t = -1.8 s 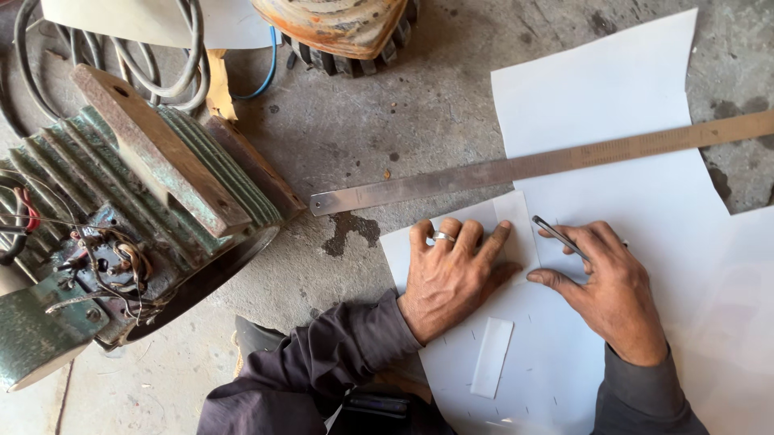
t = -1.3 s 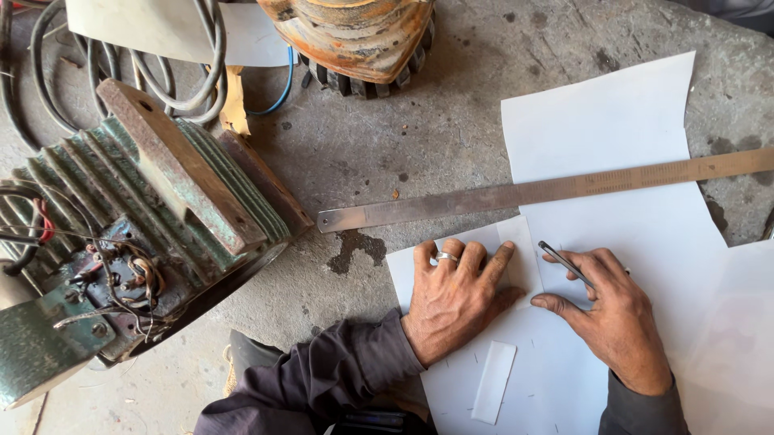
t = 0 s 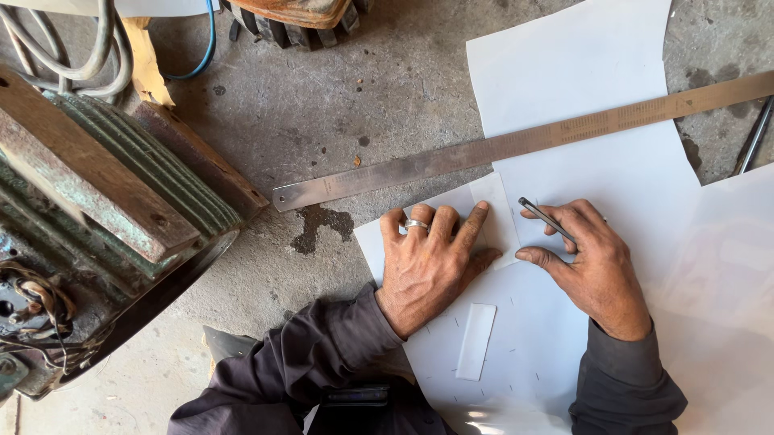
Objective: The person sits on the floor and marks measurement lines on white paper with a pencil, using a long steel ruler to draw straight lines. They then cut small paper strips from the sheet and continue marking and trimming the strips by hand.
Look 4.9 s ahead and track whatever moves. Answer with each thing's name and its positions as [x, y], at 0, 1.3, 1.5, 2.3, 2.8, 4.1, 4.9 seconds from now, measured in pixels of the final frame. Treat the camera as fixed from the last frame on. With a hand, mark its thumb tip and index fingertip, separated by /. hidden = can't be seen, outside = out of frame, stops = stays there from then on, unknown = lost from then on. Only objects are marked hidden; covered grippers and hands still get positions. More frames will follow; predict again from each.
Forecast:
long steel ruler: [530, 140] [539, 134] [541, 136] [578, 157] [584, 166] [574, 151] [571, 152]
pencil: [551, 222] [589, 103] [570, 109] [710, 110] [657, 113] [633, 120] [612, 155]
small white paper strip: [496, 217] [503, 224] [503, 224] [503, 224] [503, 224] [503, 224] [518, 248]
left hand: [494, 257]/[482, 203] [496, 250]/[487, 199] [499, 252]/[488, 200] [494, 250]/[484, 197] [488, 246]/[482, 213] [491, 253]/[485, 201] [516, 297]/[515, 230]
right hand: [515, 255]/[528, 210] [561, 143]/[572, 103] [562, 142]/[573, 103] [669, 138]/[660, 131] [627, 149]/[639, 136] [602, 157]/[623, 123] [575, 171]/[587, 131]

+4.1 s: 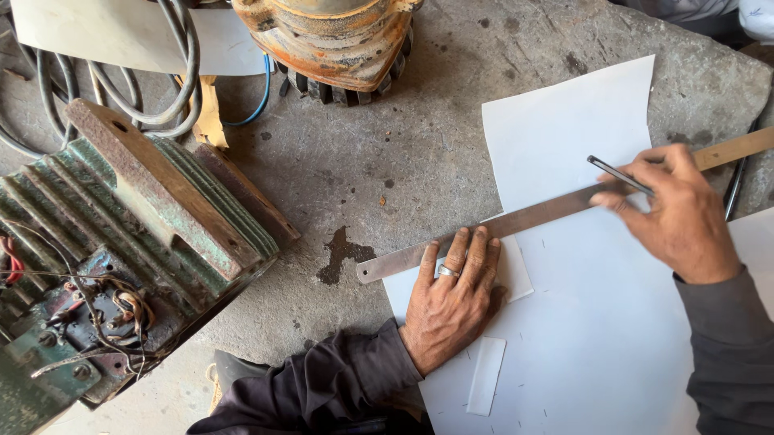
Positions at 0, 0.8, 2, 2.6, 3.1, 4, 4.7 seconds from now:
pencil: [622, 176] [605, 206] [623, 199] [621, 199] [676, 181] [598, 328] [607, 330]
small white paper strip: [514, 266] [525, 287] [511, 269] [518, 270] [518, 276] [514, 272] [611, 253]
left hand: [499, 292]/[493, 243] [524, 335]/[521, 271] [519, 317]/[496, 243] [524, 315]/[500, 243] [522, 304]/[498, 236] [507, 272]/[501, 220] [493, 259]/[508, 220]
right hand: [596, 207]/[613, 178] [573, 219]/[582, 185] [590, 216]/[599, 192] [584, 213]/[593, 178] [652, 187]/[671, 165] [552, 333]/[550, 298] [596, 309]/[602, 285]

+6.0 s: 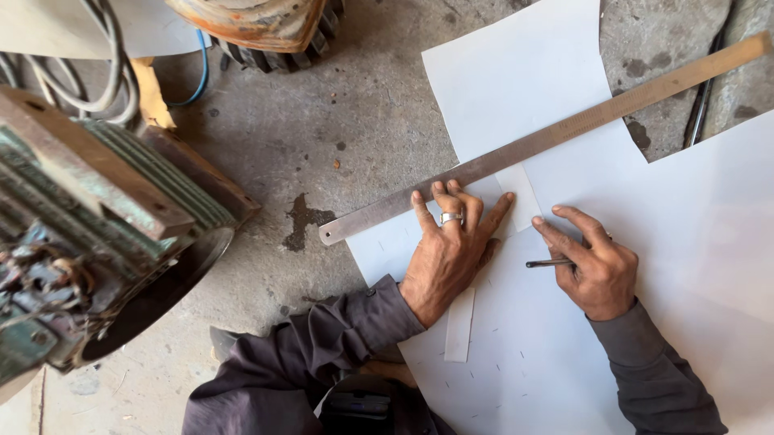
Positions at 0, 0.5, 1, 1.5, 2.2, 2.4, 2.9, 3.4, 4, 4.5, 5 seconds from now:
long steel ruler: [547, 138] [547, 138] [547, 138] [547, 138] [547, 138] [547, 138] [537, 152] [534, 151] [532, 150] [537, 147] [539, 147]
pencil: [551, 262] [544, 280] [545, 288] [547, 289] [557, 293] [624, 247] [679, 134] [668, 136] [661, 143] [680, 130] [675, 130]
left hand: [490, 241]/[506, 190] [492, 245]/[498, 193] [491, 250]/[496, 200] [485, 243]/[496, 195] [485, 247]/[499, 201] [484, 249]/[499, 201] [489, 249]/[500, 204] [491, 247]/[497, 188] [494, 228]/[488, 170] [474, 225]/[480, 170] [482, 230]/[481, 172]
right hand: [556, 241]/[537, 219] [539, 255]/[529, 234] [542, 256]/[530, 238] [542, 259]/[532, 235] [549, 262]/[542, 241] [590, 222]/[607, 192] [636, 125]/[644, 113] [634, 129]/[641, 116] [630, 128]/[638, 111] [635, 121]/[647, 109] [636, 124]/[646, 112]

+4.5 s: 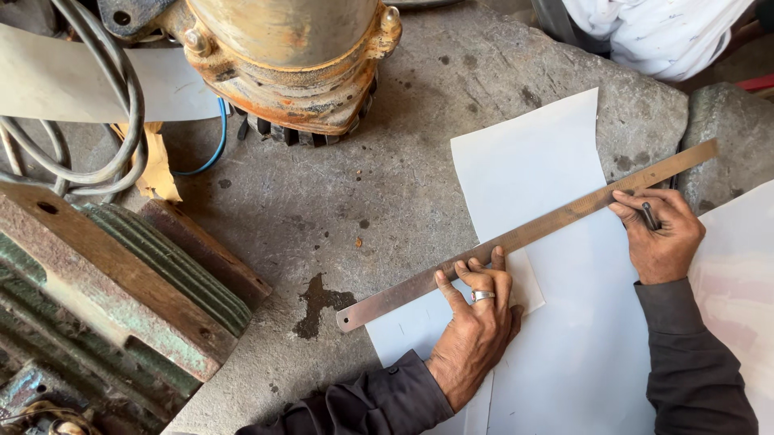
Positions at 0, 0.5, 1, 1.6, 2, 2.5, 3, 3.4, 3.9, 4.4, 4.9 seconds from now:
long steel ruler: [539, 227] [541, 227] [537, 229] [567, 214] [569, 212] [524, 236] [525, 236] [568, 211] [579, 207] [527, 233] [526, 236]
pencil: [649, 216] [645, 216] [592, 225] [547, 229] [549, 232] [569, 224] [567, 222] [550, 224] [556, 229] [588, 218] [573, 224]
left hand: [487, 301]/[495, 249] [494, 305]/[496, 251] [507, 304]/[498, 248] [507, 304]/[488, 255] [504, 301]/[488, 250] [493, 301]/[499, 247] [493, 304]/[498, 248] [494, 305]/[497, 250] [495, 306]/[496, 251] [488, 302]/[502, 248] [490, 302]/[500, 247]
right hand: [611, 205]/[621, 195] [612, 208]/[620, 198] [564, 228]/[549, 231] [512, 240]/[509, 241] [514, 242]/[509, 244] [537, 231]/[531, 231] [533, 230]/[527, 230] [520, 240]/[514, 237] [527, 245]/[516, 241] [566, 233]/[559, 229] [543, 238]/[540, 233]

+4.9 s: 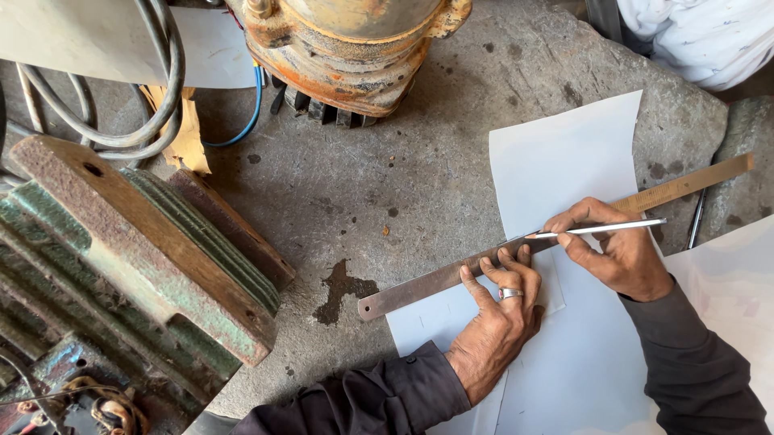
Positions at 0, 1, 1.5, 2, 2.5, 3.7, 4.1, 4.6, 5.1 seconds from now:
long steel ruler: [550, 237] [563, 232] [573, 228] [560, 223] [564, 222] [546, 234] [562, 228] stops
pencil: [596, 228] [653, 201] [749, 181] [643, 249] [659, 243] [598, 210] [644, 196] [666, 190] [747, 170]
left hand: [507, 300]/[525, 246] [501, 293]/[523, 246] [496, 295]/[522, 248] [541, 303]/[520, 259] [591, 287]/[577, 228] [605, 293]/[573, 246] [603, 288]/[586, 227] [597, 286]/[584, 227] [595, 286]/[584, 226]
right hand: [564, 240]/[561, 235] [618, 213]/[617, 208] [707, 178]/[701, 179] [626, 227]/[623, 215] [640, 220]/[628, 210] [570, 223]/[562, 216] [615, 211]/[607, 200] [630, 203]/[630, 194] [708, 171]/[704, 160]

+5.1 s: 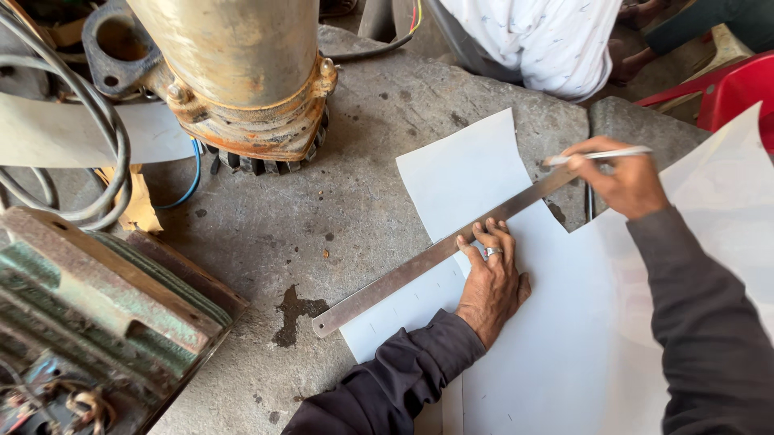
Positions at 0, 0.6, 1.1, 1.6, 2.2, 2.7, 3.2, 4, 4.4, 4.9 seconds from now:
long steel ruler: [479, 228] [458, 309] [436, 282] outside [590, 433] outside outside hidden hidden hidden
pencil: [597, 155] outside outside outside outside hidden hidden [482, 275] [395, 304] [250, 353]
small white paper strip: [455, 292] [455, 292] [455, 292] [455, 292] [455, 292] [455, 292] [455, 292] [445, 279] [463, 300] [192, 335]
small white paper strip: [451, 408] [451, 408] [451, 408] [451, 408] [451, 408] [451, 408] [429, 341] [365, 396] outside outside
left hand: [520, 273]/[497, 224] [447, 361]/[427, 316] [305, 385]/[277, 377] outside outside [433, 397]/[411, 354] [427, 339]/[405, 296] [349, 377]/[326, 368] outside outside
right hand: [571, 161]/[569, 154] [679, 434]/[661, 418] outside outside outside unknown

